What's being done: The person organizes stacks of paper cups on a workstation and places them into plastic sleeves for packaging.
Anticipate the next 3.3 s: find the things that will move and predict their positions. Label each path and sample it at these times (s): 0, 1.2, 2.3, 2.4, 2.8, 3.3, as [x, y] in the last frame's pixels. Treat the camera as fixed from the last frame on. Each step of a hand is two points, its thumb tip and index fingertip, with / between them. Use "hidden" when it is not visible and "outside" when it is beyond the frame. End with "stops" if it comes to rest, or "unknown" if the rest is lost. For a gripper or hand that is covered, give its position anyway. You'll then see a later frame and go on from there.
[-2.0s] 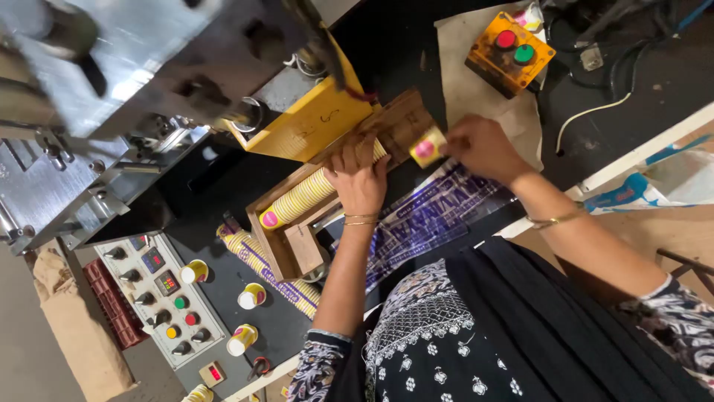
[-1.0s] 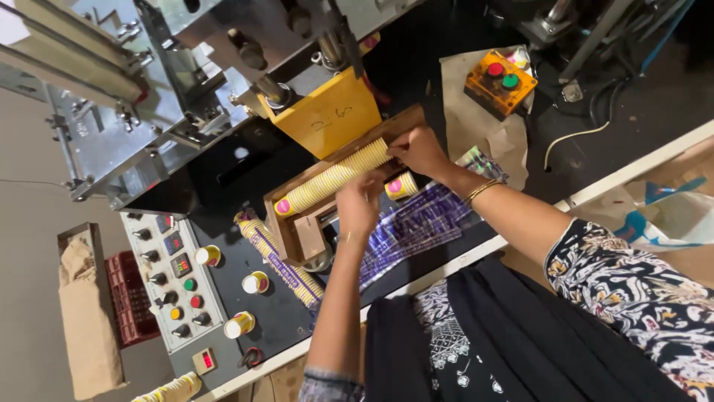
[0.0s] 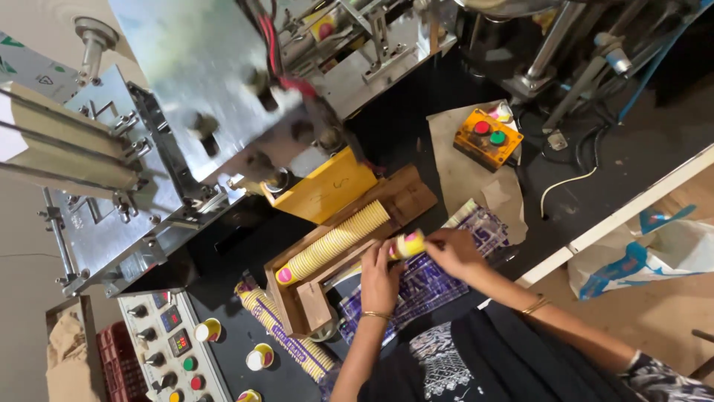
short stack of yellow paper cups: [389, 250] [392, 283] stops
clear purple-printed plastic sleeve: hidden [409, 285] [401, 278] [414, 276] [404, 278] [422, 255]
left hand: [403, 266]/[392, 242] [398, 318]/[392, 301] [408, 287]/[410, 283] [405, 286]/[410, 282] [386, 278]/[383, 280] [409, 279]/[402, 261]
right hand: [426, 243]/[428, 239] [439, 288]/[439, 283] [432, 278]/[440, 268] [441, 282]/[443, 268] [426, 270]/[418, 266] [471, 241]/[471, 240]

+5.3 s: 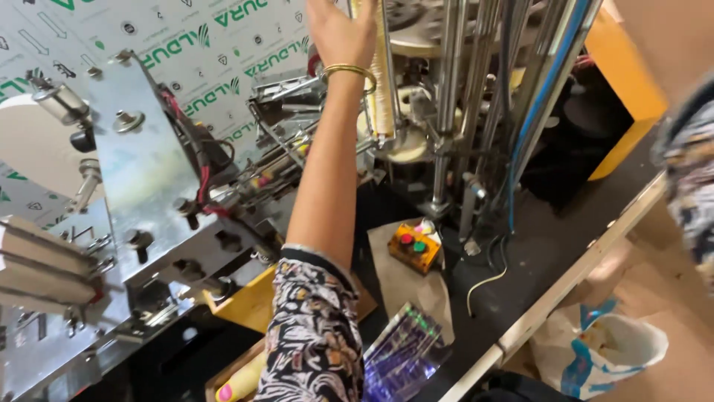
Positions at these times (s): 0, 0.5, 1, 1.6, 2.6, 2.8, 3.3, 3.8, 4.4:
long stack of yellow paper cups: [374, 50] [361, 34] [454, 165] [350, 345] [327, 359] stops
clear purple-printed plastic sleeve: hidden hidden hidden [367, 381] [345, 377] [346, 375] [412, 306] [421, 397] [452, 355]
left hand: outside [376, 29]/[349, 20] [391, 227]/[380, 186] [313, 375]/[314, 354] outside outside outside outside outside/[339, 399]

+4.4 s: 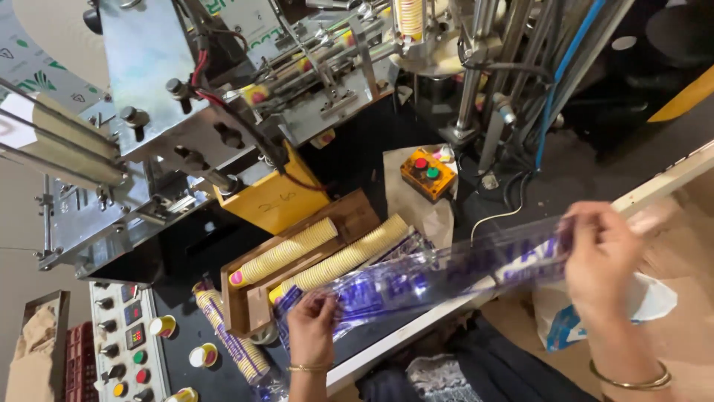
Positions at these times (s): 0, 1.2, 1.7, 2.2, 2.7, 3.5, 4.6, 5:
clear purple-printed plastic sleeve: [446, 274] [360, 372] [359, 390] outside [352, 392] outside [361, 400] [407, 353]
left hand: [336, 299]/[338, 296] outside outside outside outside outside [332, 386]/[328, 395] [364, 396]/[362, 378]
right hand: [577, 205]/[564, 218] [459, 326]/[455, 326] [449, 320]/[445, 333] [450, 368]/[442, 368] [451, 373]/[448, 370] outside outside [431, 312]/[425, 308]

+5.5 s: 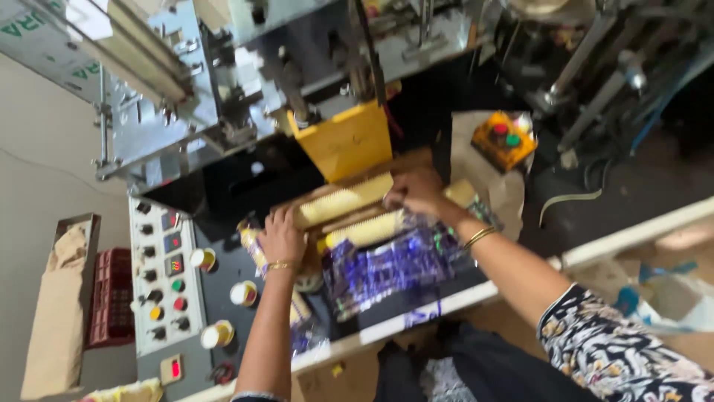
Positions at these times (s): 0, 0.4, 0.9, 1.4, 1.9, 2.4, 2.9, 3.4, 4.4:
long stack of yellow paper cups: [340, 202] [332, 199] [344, 348] outside outside outside outside outside outside
clear purple-printed plastic sleeve: [422, 262] [418, 256] outside [435, 323] [419, 342] [430, 346] outside outside outside
left hand: [301, 229]/[293, 207] [291, 229]/[285, 208] [314, 281]/[314, 247] [367, 337]/[369, 284] [410, 373]/[394, 308] [406, 393]/[398, 379] outside outside [461, 390]/[467, 390]
right hand: [390, 199]/[391, 199] [394, 203]/[393, 206] [463, 377]/[459, 389] [433, 272]/[458, 273] [419, 343]/[428, 347] outside outside outside outside

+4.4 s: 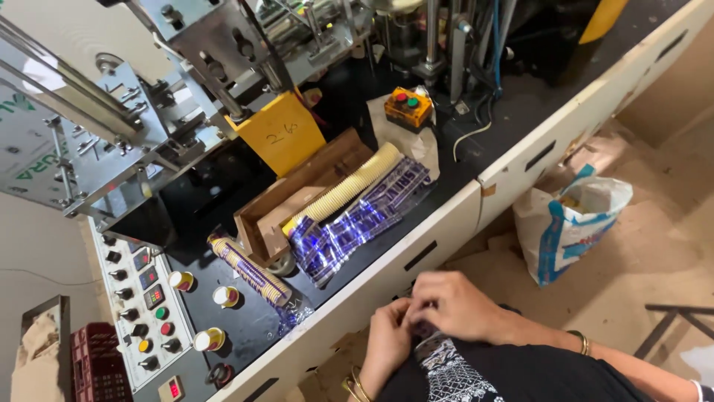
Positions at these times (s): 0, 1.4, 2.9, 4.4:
long stack of yellow paper cups: [424, 326] [442, 236] hidden hidden
long stack of yellow paper cups: [346, 191] [346, 191] [346, 191] [289, 197]
clear purple-printed plastic sleeve: [424, 326] [442, 236] hidden hidden
left hand: [417, 306]/[424, 306] [430, 230]/[430, 229] [275, 265]/[270, 255] [311, 202]/[299, 192]
right hand: [419, 322]/[419, 318] [447, 231]/[450, 225] [396, 165]/[401, 151] [327, 190]/[317, 170]

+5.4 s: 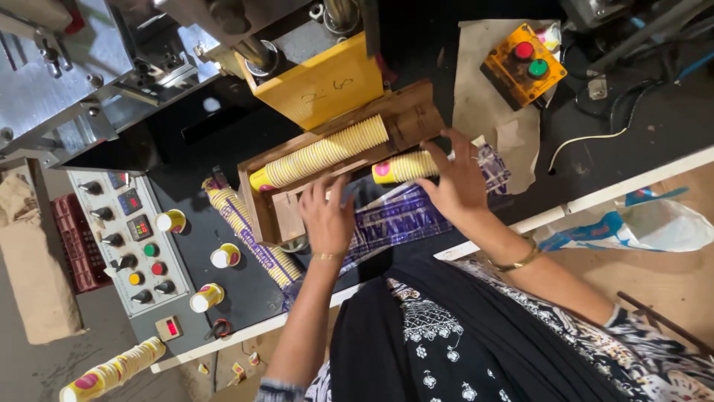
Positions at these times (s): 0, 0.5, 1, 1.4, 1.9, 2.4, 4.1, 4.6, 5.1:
clear purple-printed plastic sleeve: [396, 214] [402, 208] [404, 208] [416, 217] [414, 214] [373, 210] [588, 162] [666, 299] [553, 290]
left hand: [350, 198]/[342, 179] [347, 222]/[335, 195] [360, 227]/[356, 219] [413, 239]/[397, 212] [389, 219]/[386, 215] [315, 212]/[312, 206] [379, 212]/[373, 203] [476, 313]/[478, 291] [349, 242]/[350, 244]
right hand: [418, 185]/[424, 149] [433, 211]/[432, 203] [461, 200]/[442, 194] [446, 208]/[448, 203] [438, 213]/[442, 209] [426, 196]/[435, 193] unknown

